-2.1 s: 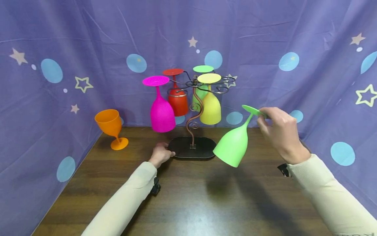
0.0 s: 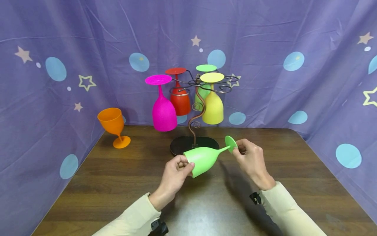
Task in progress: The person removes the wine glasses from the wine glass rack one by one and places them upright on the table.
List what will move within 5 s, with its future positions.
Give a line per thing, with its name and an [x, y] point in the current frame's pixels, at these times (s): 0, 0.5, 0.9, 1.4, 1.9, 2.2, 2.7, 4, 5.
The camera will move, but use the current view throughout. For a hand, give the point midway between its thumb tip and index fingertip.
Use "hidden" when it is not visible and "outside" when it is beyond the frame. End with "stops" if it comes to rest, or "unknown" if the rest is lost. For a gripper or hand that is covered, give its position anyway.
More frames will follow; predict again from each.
green plastic wine glass: [206, 158] [197, 160] [181, 159] [156, 149] [144, 131] [141, 126] [141, 125] [143, 125] [138, 123]
left hand: [189, 165] [179, 164] [161, 162] [138, 151] [131, 133] [127, 127] [128, 123] [132, 123] [141, 123]
right hand: [231, 148] [224, 152] [225, 143] [221, 145] [219, 144] [217, 145] [215, 146] [212, 149] [212, 149]

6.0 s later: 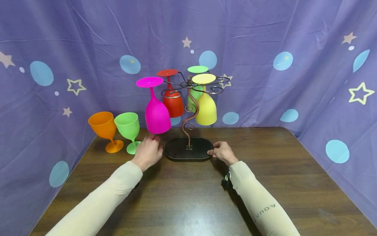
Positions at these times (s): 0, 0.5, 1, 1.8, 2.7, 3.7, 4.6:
yellow plastic wine glass: [206, 106] [206, 106] [206, 106] [206, 106] [206, 106] [206, 106] [213, 96]
left hand: [154, 146] [161, 147] [162, 148] [165, 150] stops
right hand: [206, 150] [206, 150] [206, 149] [215, 146] [233, 88] [206, 78] [214, 65]

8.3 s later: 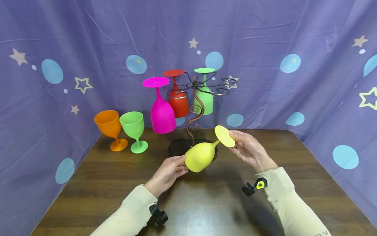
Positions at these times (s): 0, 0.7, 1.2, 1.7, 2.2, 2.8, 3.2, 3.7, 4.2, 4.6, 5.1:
yellow plastic wine glass: [203, 155] [194, 158] [173, 158] [149, 157] [132, 150] [120, 146] [114, 143] [115, 143] [115, 144] [116, 143] [115, 153]
left hand: [183, 158] [176, 159] [153, 157] [130, 155] [116, 146] [108, 141] [104, 141] [105, 143] [105, 143] [105, 142] [112, 133]
right hand: [225, 133] [220, 141] [215, 146] [218, 145] [214, 147] [213, 147] [213, 148] stops

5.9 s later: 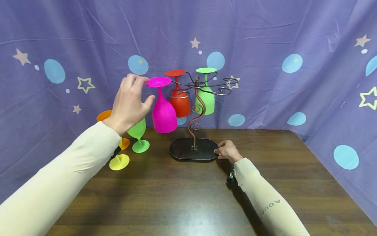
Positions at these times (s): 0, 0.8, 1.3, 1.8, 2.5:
left hand: [146, 89] [152, 84] [153, 79] [155, 78] [158, 80]

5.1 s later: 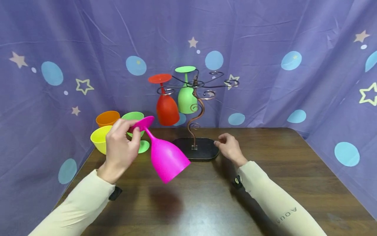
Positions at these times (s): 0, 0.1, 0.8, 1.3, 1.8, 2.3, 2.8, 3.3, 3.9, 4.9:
pink plastic wine glass: [166, 157] [169, 158] [174, 155] [182, 157] [192, 152] [223, 135] [248, 118] [262, 117] [265, 121] [265, 125]
left hand: [133, 125] [136, 129] [152, 147] [167, 159] [173, 159] [170, 154] stops
right hand: [213, 140] [210, 139] [189, 167] [184, 171] [195, 164] [225, 144] [249, 121] [263, 119] [267, 121] [267, 123]

